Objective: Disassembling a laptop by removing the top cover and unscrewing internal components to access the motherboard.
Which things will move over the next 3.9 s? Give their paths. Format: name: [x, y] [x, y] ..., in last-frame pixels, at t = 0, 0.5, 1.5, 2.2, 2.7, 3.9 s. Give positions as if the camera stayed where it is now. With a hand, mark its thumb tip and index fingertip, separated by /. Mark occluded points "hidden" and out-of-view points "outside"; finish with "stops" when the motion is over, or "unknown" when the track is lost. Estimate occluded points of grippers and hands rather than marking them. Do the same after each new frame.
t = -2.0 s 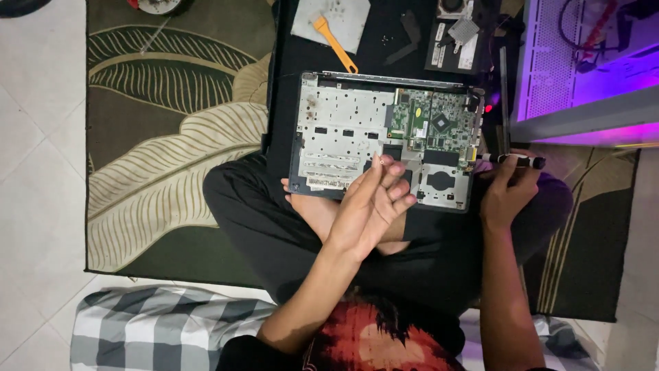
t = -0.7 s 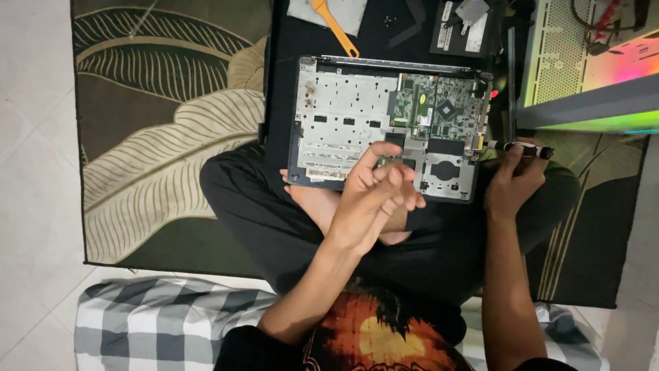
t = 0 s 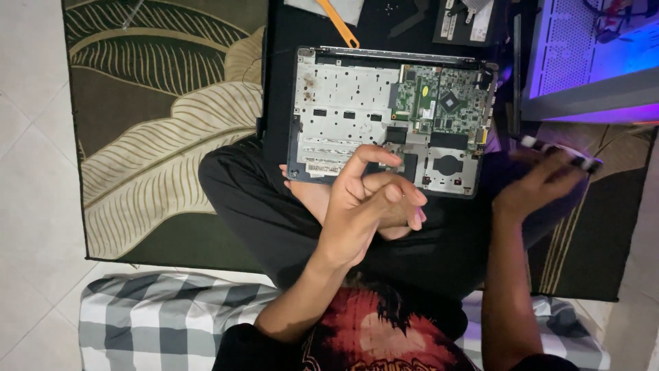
black and white screwdriver: [556, 153] [562, 169] [530, 167] [528, 165] [527, 163] [559, 165]
left hand: [395, 191]/[394, 164] [391, 132]/[375, 102] [387, 10]/[386, 7] [376, 10]/[378, 7] [379, 8]/[382, 7] [391, 129]/[381, 131]
right hand: [563, 157]/[564, 148] [588, 180]/[576, 159] [535, 164]/[531, 164] [531, 164]/[531, 160] [533, 162]/[530, 157] [557, 157]/[565, 157]

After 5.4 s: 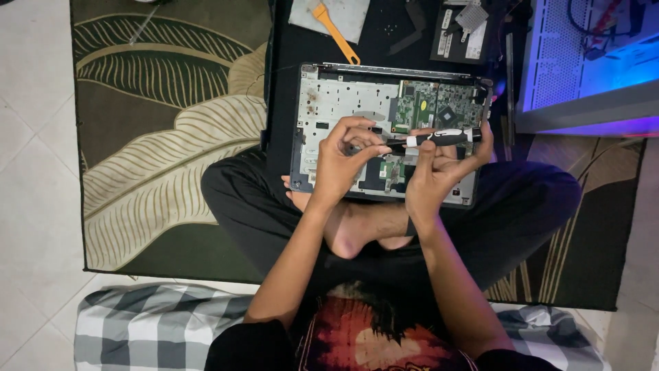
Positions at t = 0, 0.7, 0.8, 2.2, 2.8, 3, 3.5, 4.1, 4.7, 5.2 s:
black and white screwdriver: [439, 138] [436, 137] [439, 134] [424, 71] [433, 63] [436, 59] [432, 63] [430, 63] [427, 66] [425, 67]
left hand: [390, 150]/[375, 126] [391, 150]/[375, 124] [391, 150]/[376, 121] [411, 144]/[405, 108] stops
right hand: [428, 142]/[482, 126] [427, 144]/[489, 127] [422, 139]/[488, 119] [417, 82]/[439, 48] [421, 76]/[451, 39] [420, 76]/[461, 35] [417, 78]/[448, 41] [413, 78]/[452, 38] [413, 84]/[447, 40] [405, 76]/[443, 44]

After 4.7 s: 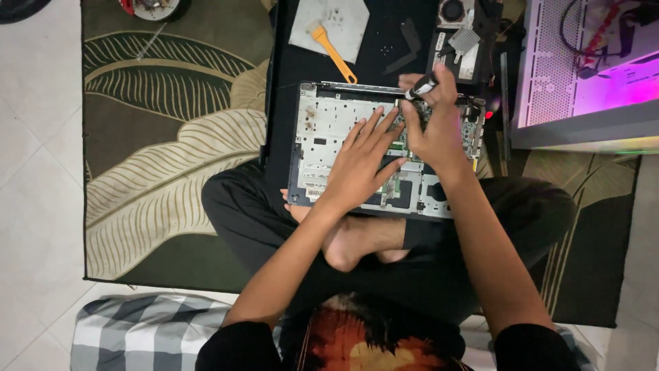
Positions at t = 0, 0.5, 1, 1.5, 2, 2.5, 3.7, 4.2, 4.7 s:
black and white screwdriver: [420, 89] [419, 88] [418, 92] [418, 90] [416, 90] [417, 88] [415, 85] [446, 95] [438, 116]
left hand: [406, 161]/[400, 126] [405, 161]/[400, 126] [405, 162]/[399, 129] [405, 162]/[400, 130] [405, 161]/[400, 126] [404, 161]/[399, 126] [378, 38]/[368, 40] [368, 123]/[366, 123] [381, 135]/[379, 135]
right hand: [407, 104]/[438, 65] [400, 97]/[435, 69] [410, 102]/[432, 74] [405, 97]/[434, 71] [409, 100]/[429, 72] [405, 97]/[432, 70] [399, 98]/[423, 67] [416, 103]/[492, 71] [420, 124]/[485, 100]

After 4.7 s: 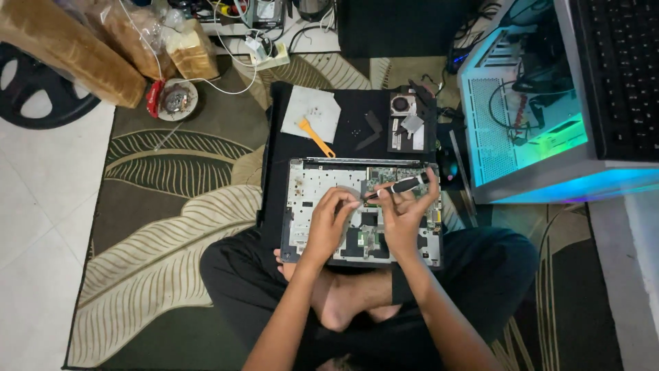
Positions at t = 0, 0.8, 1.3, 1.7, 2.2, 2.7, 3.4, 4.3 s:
black and white screwdriver: [399, 187] [396, 186] [394, 189] [404, 188] [491, 154] [463, 160] [456, 156] [459, 157]
left hand: [358, 203]/[357, 203] [362, 204]/[359, 206] [363, 205]/[359, 206] [367, 208]/[362, 201] [387, 208]/[388, 192] [399, 216]/[401, 195] stops
right hand: [387, 193]/[431, 172] [381, 193]/[424, 168] [374, 196]/[417, 172] [383, 191]/[430, 171] [468, 161]/[526, 142] [452, 168]/[486, 146] [447, 168]/[471, 138] [440, 169]/[477, 139]

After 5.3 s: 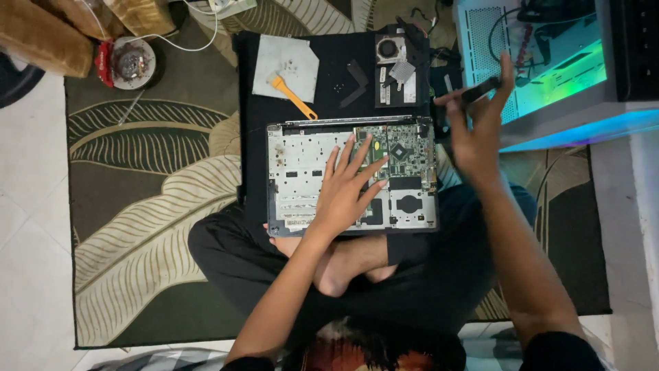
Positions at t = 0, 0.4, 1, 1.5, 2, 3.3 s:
black and white screwdriver: [475, 94] [451, 83] [419, 69] [439, 132] [428, 143] [409, 146]
small gray square pad: [402, 71] [402, 71] [397, 84] [404, 148] [404, 155] [398, 156]
right hand: [452, 106]/[504, 60] [390, 89]/[419, 57] [395, 90]/[408, 51] [412, 144]/[427, 132] [413, 159]/[428, 144] [407, 167]/[410, 144]

